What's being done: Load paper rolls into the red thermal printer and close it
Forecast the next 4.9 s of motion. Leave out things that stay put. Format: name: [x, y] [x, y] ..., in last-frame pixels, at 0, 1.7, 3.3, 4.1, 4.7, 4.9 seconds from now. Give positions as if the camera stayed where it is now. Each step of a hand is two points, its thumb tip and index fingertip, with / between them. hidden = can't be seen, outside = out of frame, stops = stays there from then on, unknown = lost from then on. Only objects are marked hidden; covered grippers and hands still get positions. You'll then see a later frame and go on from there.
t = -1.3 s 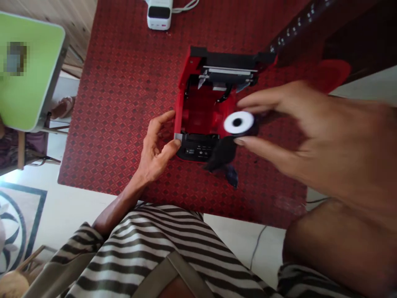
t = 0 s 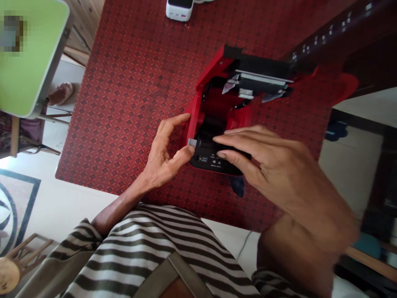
red and black thermal printer: [223, 118] [223, 118] [225, 128] [222, 128] [220, 129] [221, 123]
left hand: [196, 148]/[191, 118] [211, 148]/[217, 154] unknown

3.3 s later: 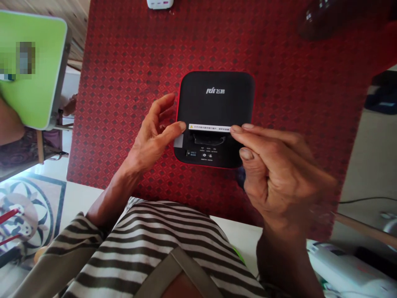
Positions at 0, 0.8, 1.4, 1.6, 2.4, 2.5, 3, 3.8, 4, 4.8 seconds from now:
red and black thermal printer: [215, 118] [212, 118] [210, 119] [211, 113] [214, 104] stops
black paper roll with white ends: [205, 120] [205, 120] [205, 120] [205, 120] [202, 113] [202, 112] [240, 112] [260, 95] stops
right hand: [239, 147]/[219, 126] [260, 153]/[278, 129] [276, 149]/[281, 126] [270, 141]/[265, 124] [204, 116]/[195, 116] [204, 115]/[195, 114] [237, 118]/[233, 103] [243, 99]/[245, 90] [252, 119]/[264, 96] unknown

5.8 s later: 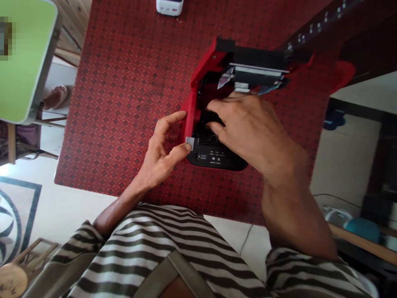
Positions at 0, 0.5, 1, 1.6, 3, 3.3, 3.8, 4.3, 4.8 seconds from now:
red and black thermal printer: [222, 109] [222, 109] [222, 109] [222, 109] [222, 123] [221, 122] [221, 121] [224, 121] [226, 120]
left hand: [190, 147]/[188, 116] [191, 148]/[188, 117] [198, 149]/[193, 113] [212, 146]/[224, 150] [209, 134]/[196, 93] [206, 134]/[192, 95] [216, 129]/[207, 105] [222, 125]/[211, 105] [219, 124]/[217, 105]
right hand: [206, 115]/[202, 122] [213, 119]/[200, 120] [220, 140]/[206, 145] [232, 150]/[229, 161] [254, 143]/[229, 135] [247, 141]/[234, 129] [235, 144]/[222, 143] [236, 148]/[223, 151] [237, 153]/[226, 149]

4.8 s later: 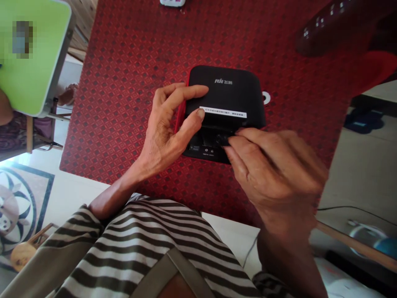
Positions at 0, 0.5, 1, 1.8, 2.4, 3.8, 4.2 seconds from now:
red and black thermal printer: [223, 113] [219, 114] [219, 114] [219, 116] [217, 117] [218, 103] [218, 103]
black paper roll with wide core and crumpled tail: hidden hidden hidden hidden hidden [212, 115] [348, 129]
left hand: [209, 112]/[210, 94] [199, 122]/[190, 81] [196, 119]/[183, 94] [188, 133]/[184, 110] [184, 131]/[181, 108] stops
right hand: [231, 146]/[219, 141] [215, 151]/[217, 141] [250, 144]/[241, 113] [245, 160]/[264, 132] [242, 161]/[251, 142] [208, 114]/[202, 116] [315, 132]/[306, 100]

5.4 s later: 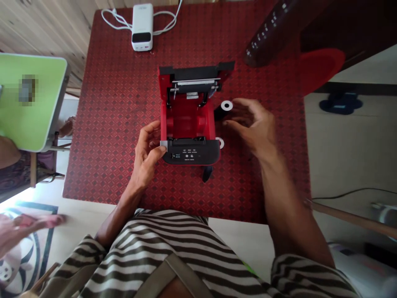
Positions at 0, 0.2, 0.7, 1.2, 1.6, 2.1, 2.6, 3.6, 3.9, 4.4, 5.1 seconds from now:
black paper roll with white ends: [224, 109] [223, 109] [269, 97] [181, 133] [176, 132] [176, 129] [178, 124] stops
left hand: [165, 147]/[160, 124] [165, 146]/[160, 124] [166, 147]/[160, 124] [158, 148]/[157, 123] [171, 158]/[166, 140] [177, 155]/[175, 139] [182, 147]/[179, 140] [171, 141]/[171, 129] [184, 142]/[183, 130] [179, 143]/[179, 130] [187, 144]/[192, 146]
right hand: [219, 123]/[225, 103] [211, 118]/[215, 104] [243, 113]/[252, 97] [195, 147]/[200, 124] [190, 130]/[181, 130] [191, 124]/[184, 126] [187, 124]/[182, 125] [188, 139]/[181, 145] [192, 134]/[185, 144] [191, 135]/[180, 144] [220, 86]/[211, 64]

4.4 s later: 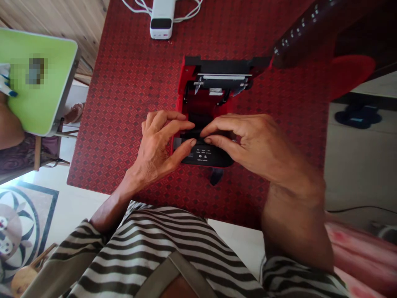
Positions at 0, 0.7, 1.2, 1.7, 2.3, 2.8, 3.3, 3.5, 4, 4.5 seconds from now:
red and black thermal printer: [207, 114] [207, 114] [209, 123] [207, 125] [207, 125] [207, 125] [207, 125] [207, 126] [208, 126] [206, 115]
left hand: [193, 142]/[194, 128] [203, 143]/[207, 145] [197, 145]/[204, 151] [200, 151]/[204, 151] [181, 132]/[169, 102] [178, 136]/[177, 114] [181, 143]/[180, 118] [180, 142]/[179, 117] [179, 140]/[179, 116] [179, 142]/[176, 117]
right hand: [208, 134]/[193, 142] [258, 82]/[248, 56] [241, 129]/[219, 121] [228, 143]/[212, 134] [233, 144]/[216, 135] [249, 150]/[241, 130] [245, 158]/[240, 139] [244, 159]/[240, 139] [242, 159]/[243, 139] [246, 141]/[236, 132]

